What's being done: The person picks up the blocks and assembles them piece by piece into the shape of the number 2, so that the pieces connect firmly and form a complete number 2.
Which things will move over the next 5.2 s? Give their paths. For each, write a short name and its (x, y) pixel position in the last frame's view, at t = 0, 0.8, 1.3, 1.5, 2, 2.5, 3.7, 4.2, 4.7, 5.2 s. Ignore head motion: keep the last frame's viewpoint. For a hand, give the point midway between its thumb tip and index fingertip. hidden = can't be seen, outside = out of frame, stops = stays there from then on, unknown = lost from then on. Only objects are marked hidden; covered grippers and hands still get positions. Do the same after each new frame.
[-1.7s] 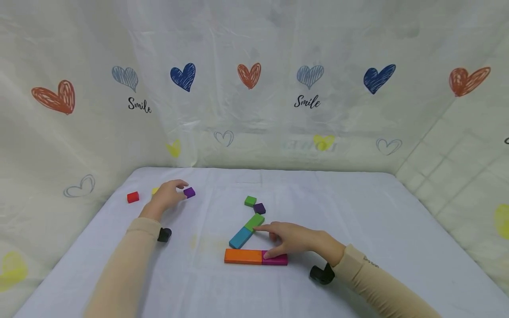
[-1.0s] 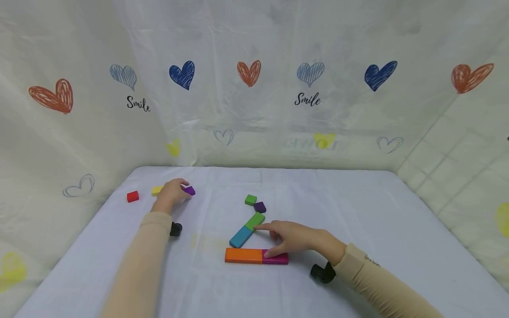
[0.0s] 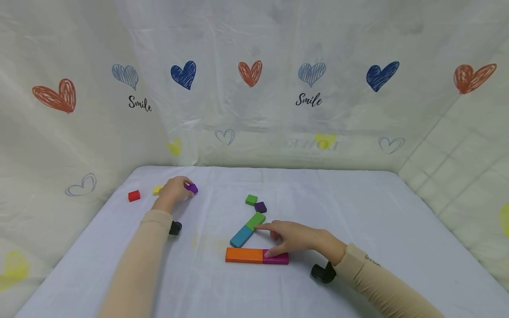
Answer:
small bright purple block: (192, 188) (203, 186) (210, 187) (214, 186) (222, 189) (229, 193) (236, 196) stops
left hand: (198, 191) (210, 188) (218, 189) (221, 188) (230, 191) (236, 194) (244, 198) stops

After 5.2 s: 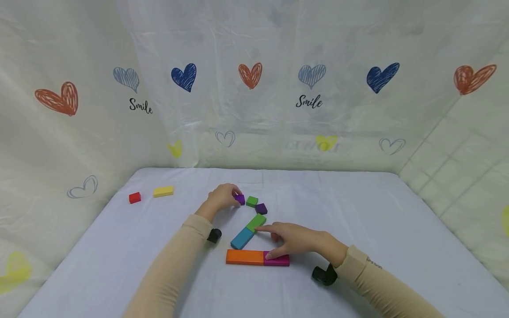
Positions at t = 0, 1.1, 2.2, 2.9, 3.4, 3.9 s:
left hand: (247, 201) (248, 201) (247, 203) (245, 202) (240, 196) (234, 192)

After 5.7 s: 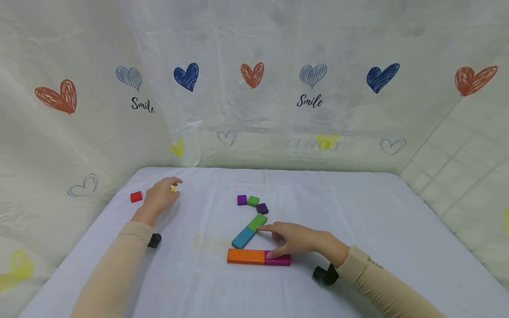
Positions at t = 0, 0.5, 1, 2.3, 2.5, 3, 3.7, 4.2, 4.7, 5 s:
yellow rectangular block: (171, 189) (171, 189) (171, 189) (170, 190) (173, 188) (180, 188) (193, 190) (197, 194) (207, 195) (210, 196)
left hand: (186, 188) (175, 187) (171, 191) (175, 191) (179, 189) (187, 189) (200, 192) (205, 196) (214, 197) (217, 199)

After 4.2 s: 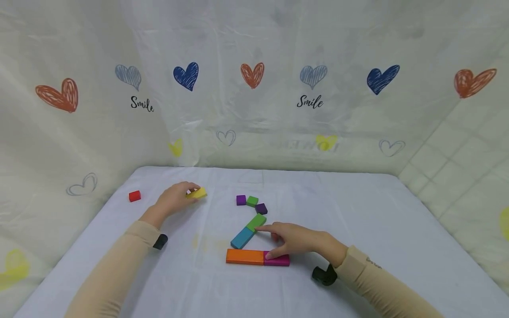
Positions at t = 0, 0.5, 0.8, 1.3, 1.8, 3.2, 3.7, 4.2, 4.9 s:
yellow rectangular block: (196, 194) (206, 195) (209, 197) (215, 197) (219, 198) (226, 202) stops
left hand: (204, 196) (213, 197) (216, 198) (223, 198) (227, 199) (234, 202) unknown

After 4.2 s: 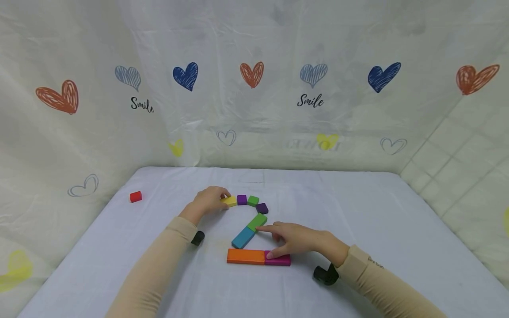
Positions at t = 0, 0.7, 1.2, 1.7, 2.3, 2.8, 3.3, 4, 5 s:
left hand: (235, 203) (236, 203) (236, 203) (236, 203) (236, 203) (229, 196) (216, 189) (180, 189) (144, 193)

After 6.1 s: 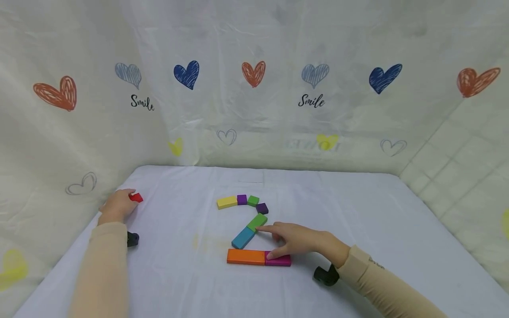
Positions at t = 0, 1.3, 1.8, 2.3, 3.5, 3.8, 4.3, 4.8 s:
small red block: (136, 198) (161, 185) (175, 183) (187, 183) (204, 191) (206, 195) (207, 199) (209, 203)
left hand: (139, 199) (167, 185) (182, 184) (195, 185) (211, 192) (213, 196) (216, 200) (216, 205)

